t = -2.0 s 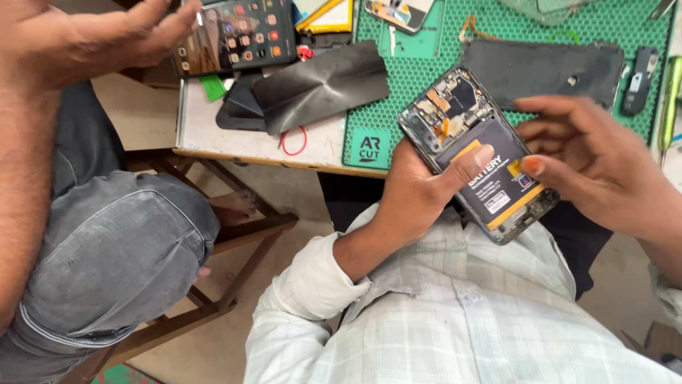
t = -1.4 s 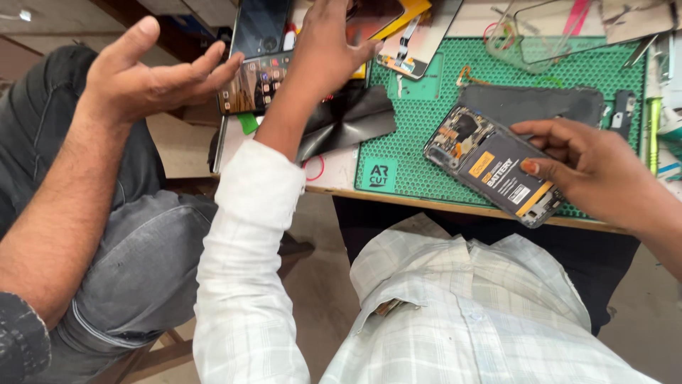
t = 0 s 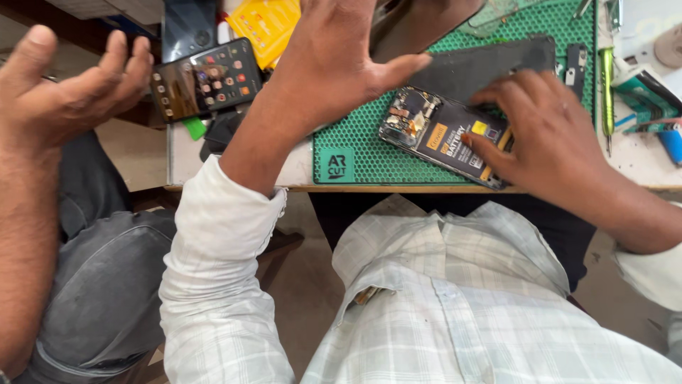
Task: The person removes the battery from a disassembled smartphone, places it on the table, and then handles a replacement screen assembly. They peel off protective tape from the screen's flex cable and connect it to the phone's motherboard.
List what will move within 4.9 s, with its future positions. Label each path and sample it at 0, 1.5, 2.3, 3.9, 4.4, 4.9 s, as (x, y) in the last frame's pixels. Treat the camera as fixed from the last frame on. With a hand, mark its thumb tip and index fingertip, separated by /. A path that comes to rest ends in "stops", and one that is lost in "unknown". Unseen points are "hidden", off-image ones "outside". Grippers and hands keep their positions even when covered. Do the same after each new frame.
replacement screen with flex cable: hidden (663, 150) (658, 157) (504, 61) (490, 45) (490, 45)
blue protective film: hidden (636, 151) (631, 155) (536, 91) (539, 87) (543, 82)
right hand: (472, 141)/(483, 98) (680, 135)/(611, 101) outside/(608, 95) (540, 45)/(553, 32) (456, 118)/(445, 99) (442, 120)/(443, 99)

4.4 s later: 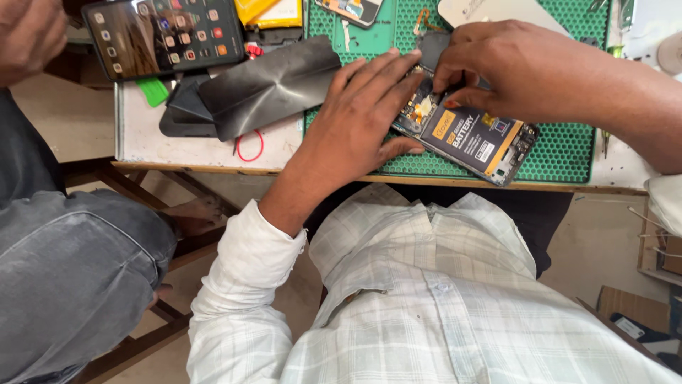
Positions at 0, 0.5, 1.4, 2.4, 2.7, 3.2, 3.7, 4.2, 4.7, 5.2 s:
replacement screen with flex cable: (501, 16) (501, 16) (501, 16) (501, 16) (501, 16) (501, 16) (501, 16) (501, 16) (505, 31) (522, 8)
blue protective film: (557, 81) (575, 76) (575, 76) (575, 76) (575, 76) (575, 76) (575, 76) (575, 76) (554, 108) (533, 139)
left hand: (421, 156)/(415, 74) (406, 147)/(409, 64) (424, 184)/(462, 164) (415, 145)/(415, 58) (400, 148)/(398, 73) (405, 146)/(402, 68) (406, 146)/(403, 68) (403, 149)/(407, 62) (419, 91)/(420, 29) (411, 132)/(397, 69)
right hand: (454, 105)/(444, 84) (438, 107)/(441, 83) (449, 77)/(453, 81) unknown

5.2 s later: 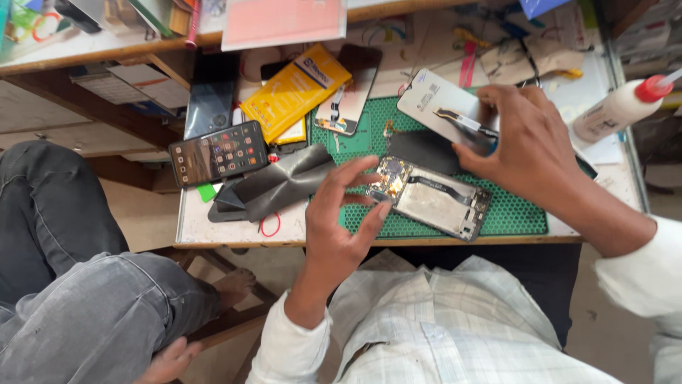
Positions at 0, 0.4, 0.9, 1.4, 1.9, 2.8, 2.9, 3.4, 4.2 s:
replacement screen with flex cable: (453, 113) (399, 229) (360, 222) (342, 239) (315, 256) (372, 262) (395, 254) (394, 255) (392, 261)
blue protective film: (473, 194) (462, 218) (415, 201) (407, 211) (369, 161) (405, 187) (414, 194) (419, 197) (422, 200)
left hand: (388, 204)/(369, 161) (426, 263)/(402, 171) (391, 246)/(360, 181) (388, 255)/(356, 189) (402, 235)/(324, 193) (423, 259)/(360, 210) (385, 225)/(369, 188) (388, 217)/(408, 206) (394, 212)/(412, 215)
right hand: (460, 152)/(482, 94) (431, 258)/(425, 173) (421, 63)/(427, 1) (425, 42)/outside (414, 197)/(397, 113) (430, 170)/(423, 159) (435, 176)/(435, 171) (442, 180)/(447, 171) (443, 185)/(446, 170)

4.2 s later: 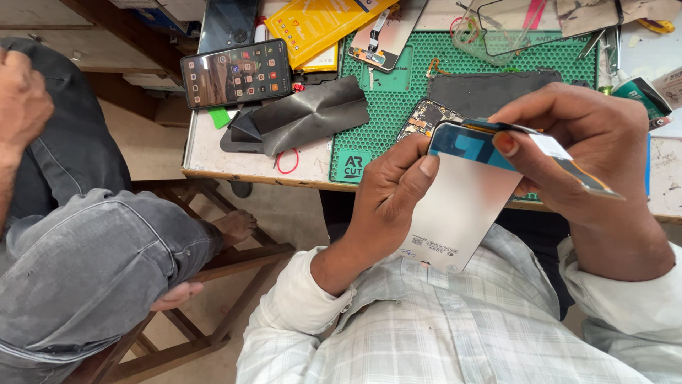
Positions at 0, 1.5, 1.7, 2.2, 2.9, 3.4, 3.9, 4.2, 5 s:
replacement screen with flex cable: (458, 197) (427, 214) (441, 196) (455, 191) (410, 212) (426, 217) (481, 244) (489, 255) (491, 264)
blue protective film: (472, 146) hidden hidden (468, 136) (551, 63) (541, 80) stops
left hand: (431, 160)/(448, 166) (444, 181)/(415, 178) (450, 165)/(435, 150) (439, 150)/(439, 136) (399, 145)/(405, 140) (419, 147)/(424, 142) (473, 180)/(478, 161) (483, 193)/(494, 173) (493, 207)/(500, 185)
right hand: (492, 136)/(499, 119) (453, 186)/(445, 151) (475, 159)/(468, 126) (451, 128)/(459, 134) (575, 48)/(579, 40) (573, 73)/(592, 51) (478, 169)/(500, 154) (496, 193)/(519, 179) (503, 204)/(531, 190)

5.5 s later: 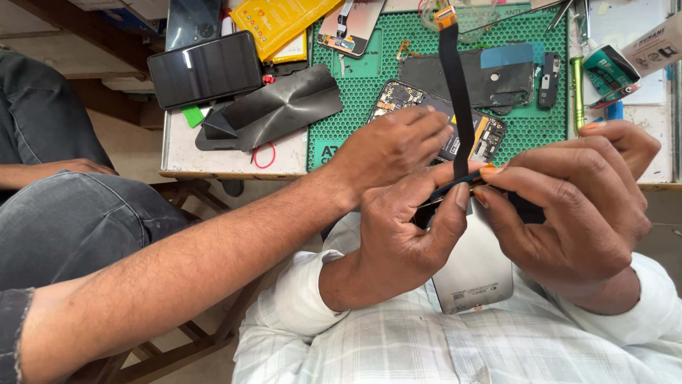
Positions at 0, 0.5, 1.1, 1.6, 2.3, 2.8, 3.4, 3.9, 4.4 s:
replacement screen with flex cable: (469, 245) (469, 249) (469, 252) (469, 254) (470, 252) (475, 248) (481, 249) (562, 230) (474, 234)
left hand: (467, 191)/(473, 163) (469, 197)/(477, 170) (473, 200)/(479, 176) (469, 199)/(477, 177) (471, 200)/(479, 177) (477, 199)/(482, 175) (499, 193)/(501, 167) (464, 190)/(479, 152) (457, 197)/(464, 173)
right hand: (475, 184)/(497, 173) (479, 189)/(501, 177) (474, 187)/(503, 181) (480, 190)/(498, 182) (485, 195)/(502, 189) (499, 187)/(518, 182) (515, 188)/(533, 182) (578, 219)/(599, 214) (557, 160)/(567, 135)

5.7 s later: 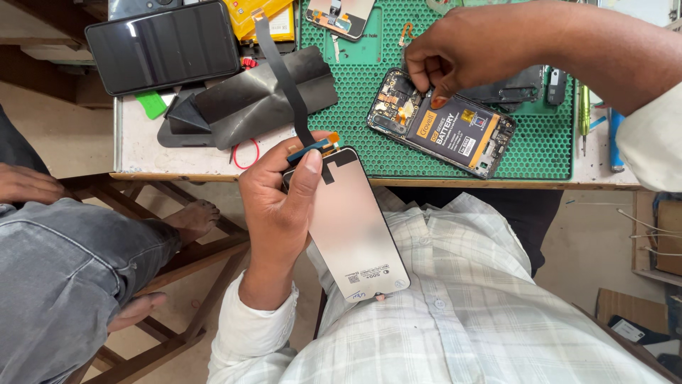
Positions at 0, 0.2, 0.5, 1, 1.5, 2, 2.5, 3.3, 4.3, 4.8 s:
black and orange phone battery: (455, 129) (456, 129) (453, 127) (451, 128) (498, 56) (487, 57) (487, 57) (487, 57) (460, 103) (449, 123)
replacement screen with flex cable: (350, 224) (344, 222) (340, 216) (342, 211) (344, 210) (347, 210) (344, 211) (372, 212) (435, 210) (403, 219)
left hand: (316, 156)/(326, 139) (309, 156)/(319, 138) (306, 151)/(314, 134) (308, 146)/(317, 130) (312, 146)/(321, 130) (315, 146)/(324, 132) (313, 146)/(322, 132) (360, 132)/(372, 138) (448, 134)/(458, 128) (403, 144)/(406, 153)
right hand: (433, 106)/(431, 87) (433, 120)/(427, 79) (457, 157)/(469, 79) (450, 161)/(477, 91) (506, 39)/(522, 37) (452, 87)/(453, 67) (433, 96)/(424, 87) (472, 105)/(465, 89) unknown

